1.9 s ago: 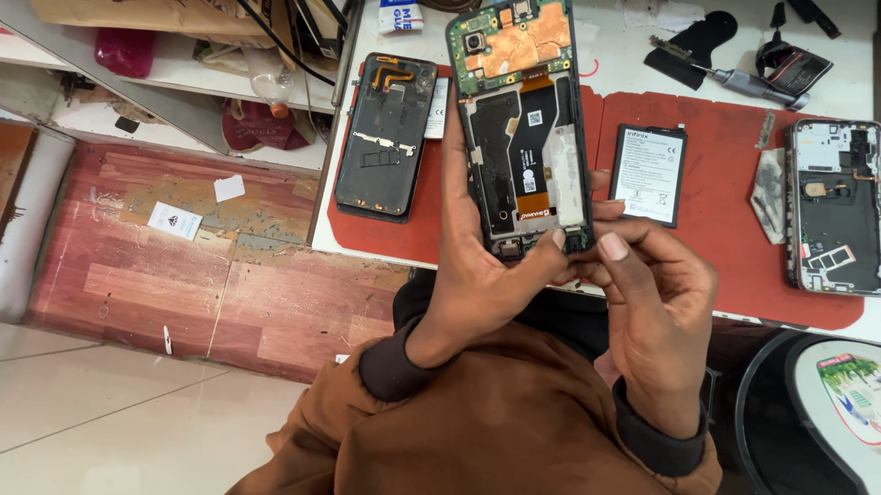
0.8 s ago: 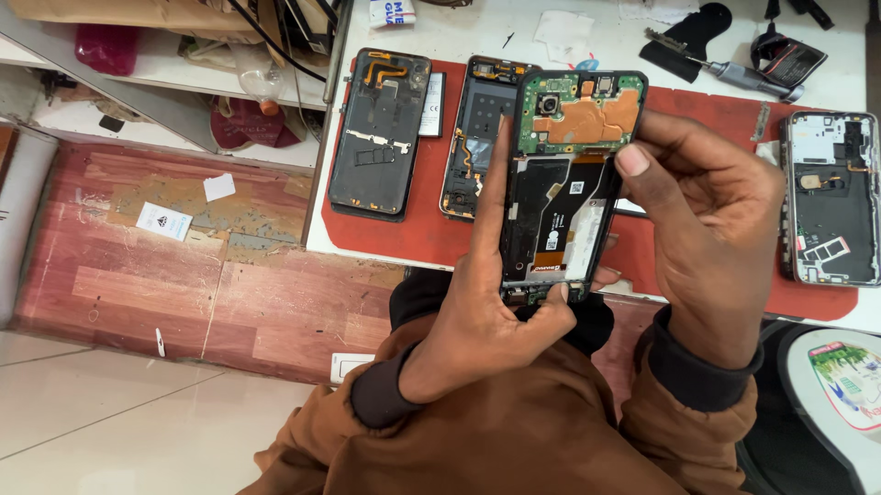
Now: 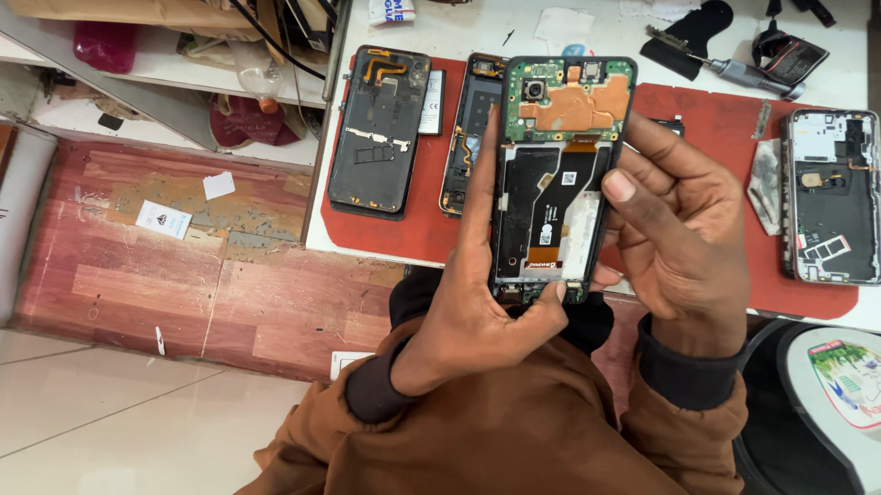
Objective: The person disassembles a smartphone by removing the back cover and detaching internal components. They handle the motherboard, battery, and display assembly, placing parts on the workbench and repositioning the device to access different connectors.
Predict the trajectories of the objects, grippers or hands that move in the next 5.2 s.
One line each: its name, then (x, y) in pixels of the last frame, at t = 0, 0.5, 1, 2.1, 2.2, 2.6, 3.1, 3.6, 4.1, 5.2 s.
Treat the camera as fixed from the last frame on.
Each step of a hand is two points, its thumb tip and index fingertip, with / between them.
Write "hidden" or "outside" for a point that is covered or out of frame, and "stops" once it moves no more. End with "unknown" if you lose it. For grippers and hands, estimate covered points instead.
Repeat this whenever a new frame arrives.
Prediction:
opened smartphone with green and copper motherboard: (560, 179) (560, 179) (564, 180) (568, 190) (568, 192) (573, 197) (572, 197) (569, 195) (574, 200) (564, 197)
left hand: (555, 287)/(480, 133) (556, 289)/(483, 139) (557, 287)/(486, 139) (553, 298)/(489, 145) (554, 298)/(490, 149) (555, 303)/(503, 145) (558, 304)/(503, 142) (558, 301)/(505, 141) (560, 304)/(501, 151) (552, 297)/(494, 147)
right hand: (616, 176)/(609, 110) (642, 168)/(620, 126) (633, 154)/(634, 104) (644, 174)/(647, 129) (644, 176)/(647, 130) (635, 192)/(650, 138) (642, 210)/(641, 150) (629, 218)/(641, 152) (672, 175)/(651, 146) (633, 195)/(635, 143)

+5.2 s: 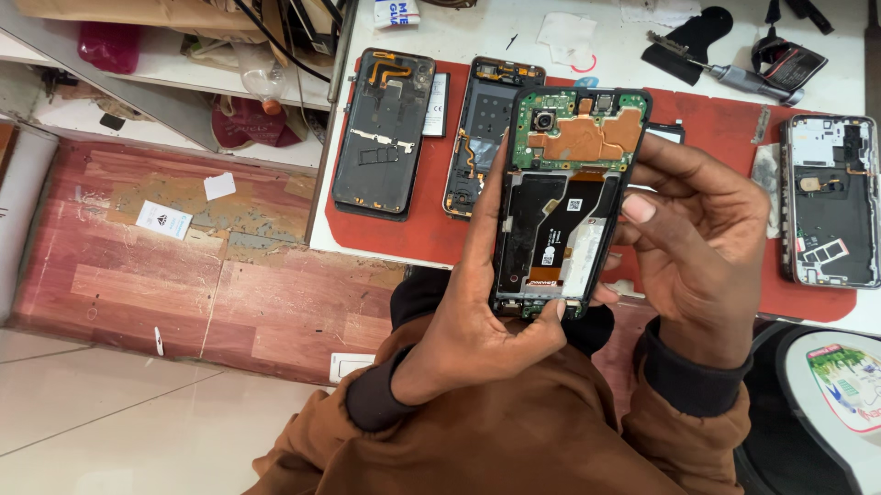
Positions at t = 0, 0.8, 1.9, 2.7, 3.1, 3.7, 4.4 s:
opened smartphone with green and copper motherboard: (567, 199) (553, 193) (562, 198) (542, 205) (548, 208) (545, 206) (530, 195)
left hand: (555, 298)/(498, 150) (546, 294)/(478, 157) (542, 285)/(490, 193) (546, 305)/(486, 165) (549, 304)/(489, 160) (547, 301)/(489, 157) (538, 295)/(470, 163)
right hand: (635, 199)/(637, 147) (623, 220)/(648, 214) (590, 220)/(601, 209) (665, 178)/(652, 168) (607, 170)/(621, 124) (594, 205)/(614, 136) (581, 258)/(606, 195)

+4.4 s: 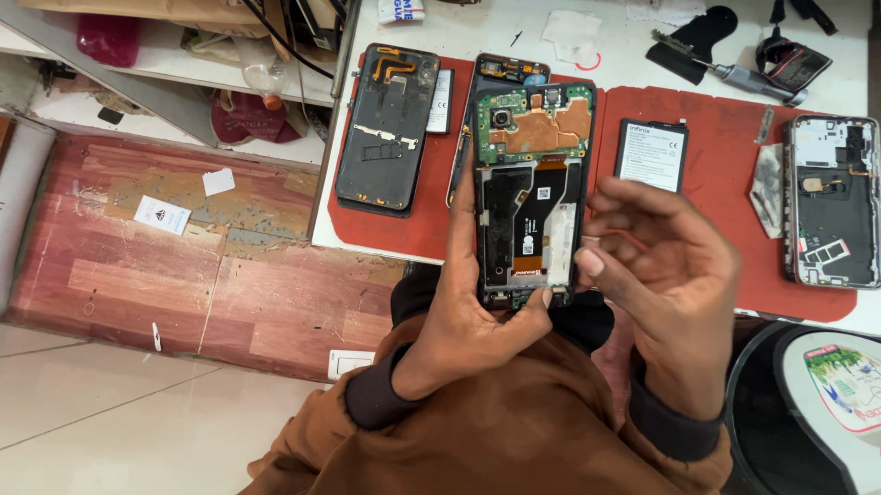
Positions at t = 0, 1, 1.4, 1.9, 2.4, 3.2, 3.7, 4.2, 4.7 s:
opened smartphone with green and copper motherboard: (533, 193) (545, 204) (504, 175) (530, 169) (523, 183) (529, 187) (519, 203) (531, 197) (528, 200)
left hand: (540, 293)/(472, 160) (534, 286)/(471, 179) (548, 272)/(452, 154) (575, 225)/(576, 169) (554, 197)/(580, 202) (567, 207)/(584, 196) (550, 231)/(573, 222) (564, 262)/(590, 238) (569, 240)/(587, 241)
right hand: (583, 256)/(608, 193) (563, 241)/(571, 240) (571, 288)/(562, 246) (582, 274)/(573, 241) (580, 292)/(568, 263) (581, 289)/(566, 260) (584, 298)/(571, 266) (594, 293)/(579, 262) (588, 290)/(570, 262)

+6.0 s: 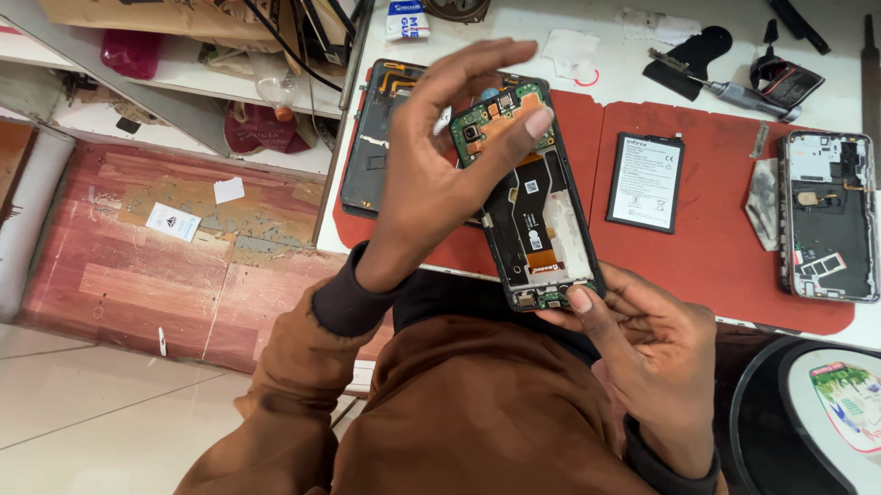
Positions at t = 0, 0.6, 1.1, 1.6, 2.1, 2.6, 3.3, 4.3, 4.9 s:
opened smartphone with green and copper motherboard: (530, 197) (529, 198) (523, 199) (518, 203) (519, 200) (525, 199) (527, 197) (536, 187) (539, 177)
left hand: (534, 131)/(522, 60) (560, 166)/(548, 98) (561, 186)/(548, 99) (552, 197)/(522, 93) (547, 209)/(528, 94) (556, 226)/(535, 96) (567, 250)/(529, 106) (573, 277)/(539, 114) (574, 264)/(522, 111)
right hand: (577, 288)/(567, 257) (573, 292)/(566, 258) (567, 294)/(558, 259) (562, 297)/(552, 262) (559, 297)/(552, 262) (558, 292)/(553, 258) (565, 289)/(558, 255) (571, 289)/(574, 249) (569, 279)/(572, 238)

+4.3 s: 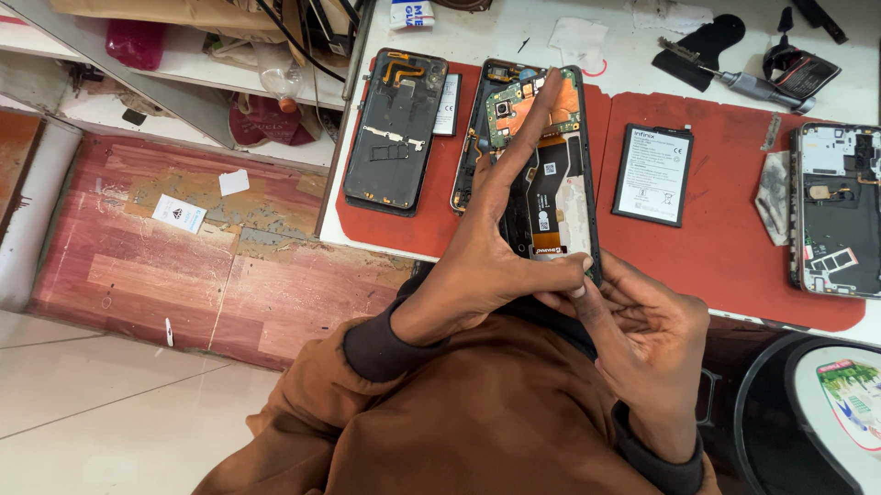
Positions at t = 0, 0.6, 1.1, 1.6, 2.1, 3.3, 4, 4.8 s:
opened smartphone with green and copper motherboard: (544, 179) (546, 168) (548, 167) (544, 168) (545, 169) (548, 165) (546, 167) (538, 162)
left hand: (580, 270)/(548, 103) (582, 257)/(530, 100) (583, 255)/(481, 91) (573, 259)/(485, 88) (584, 250)/(478, 96) (586, 253)/(503, 100) (582, 250)/(490, 105) (570, 237)/(454, 120)
right hand: (578, 283)/(582, 242) (576, 273)/(580, 231) (575, 273)/(581, 230) (572, 271)/(582, 224) (578, 275)/(588, 229) (581, 270)/(594, 225) (591, 266)/(588, 227) (603, 254)/(578, 234)

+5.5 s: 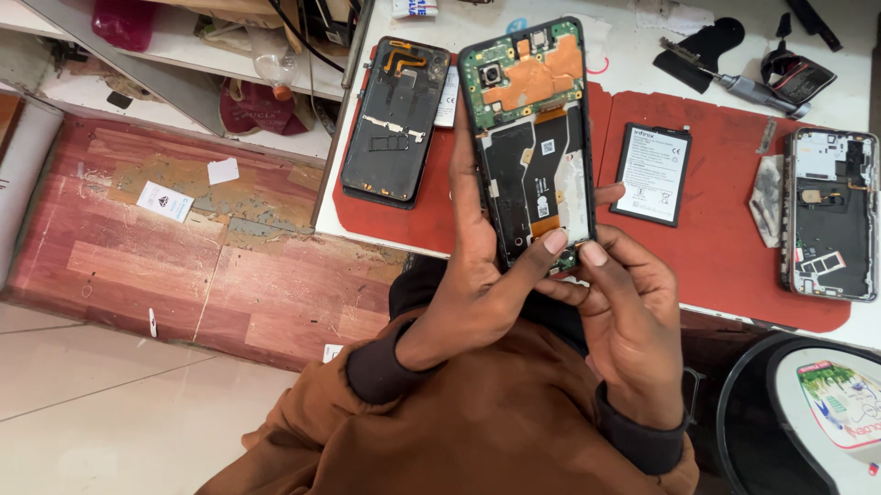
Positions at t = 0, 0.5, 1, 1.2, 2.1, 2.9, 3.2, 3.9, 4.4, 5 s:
opened smartphone with green and copper motherboard: (533, 151) (542, 168) (580, 223) (582, 237) (569, 229) (572, 232) (574, 233) (576, 234) (573, 232) (543, 229)
left hand: (563, 231)/(469, 116) (576, 236)/(487, 115) (584, 276)/(551, 154) (587, 275)/(565, 163) (582, 256)/(556, 149) (580, 258)/(563, 156) (583, 259)/(569, 161) (581, 251)/(571, 158) (584, 259)/(577, 169) (548, 247)/(546, 157)
right hand: (599, 246)/(569, 230) (587, 262)/(566, 251) (646, 221)/(673, 199) (621, 211)/(646, 197) (594, 209)/(608, 200) (599, 209)/(604, 202) (602, 210)/(611, 204) (603, 208)/(614, 206) (588, 213)/(590, 220) (589, 222)/(579, 211)

